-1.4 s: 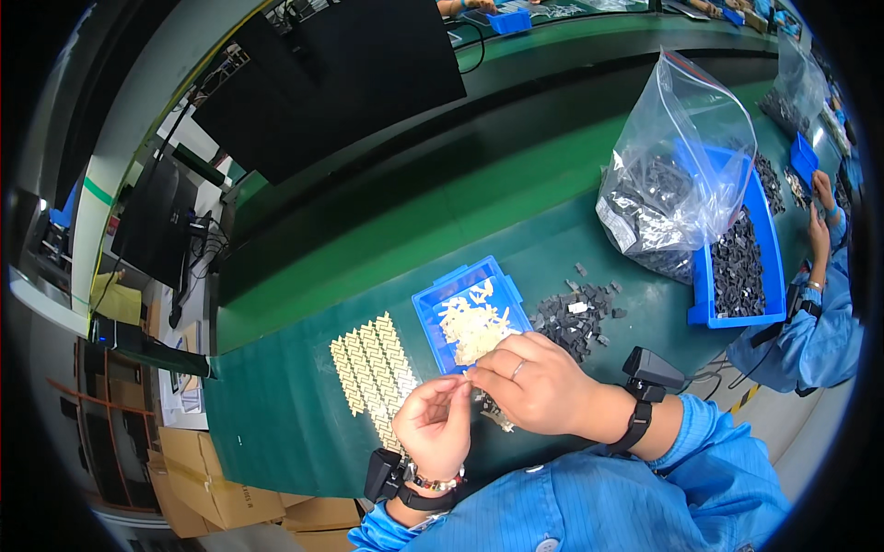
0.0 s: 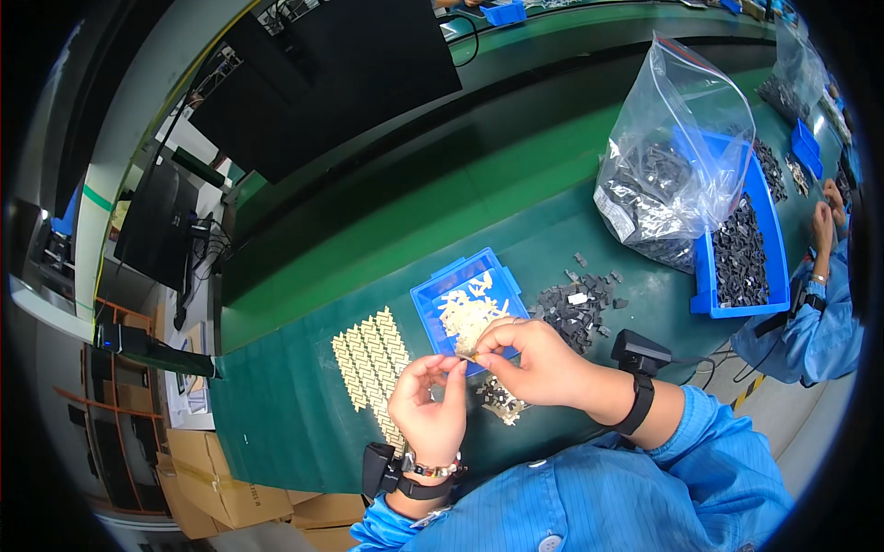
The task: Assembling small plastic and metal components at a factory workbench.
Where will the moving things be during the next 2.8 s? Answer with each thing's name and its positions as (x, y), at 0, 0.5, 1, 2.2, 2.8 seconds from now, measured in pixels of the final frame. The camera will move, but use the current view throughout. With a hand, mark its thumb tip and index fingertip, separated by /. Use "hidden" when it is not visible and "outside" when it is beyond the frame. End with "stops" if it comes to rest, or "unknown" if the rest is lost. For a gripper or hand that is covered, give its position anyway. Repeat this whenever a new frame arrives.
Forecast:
small black plastic component: (464, 359) (466, 363) (477, 363) (524, 373) (596, 369)
left hand: (460, 367)/(443, 356) (470, 378)/(450, 362) (477, 376)/(463, 360) (506, 392)/(503, 375) (537, 404)/(537, 388)
right hand: (481, 363)/(478, 361) (483, 366)/(483, 368) (494, 372)/(493, 370) (541, 386)/(539, 379) (602, 367)/(603, 367)

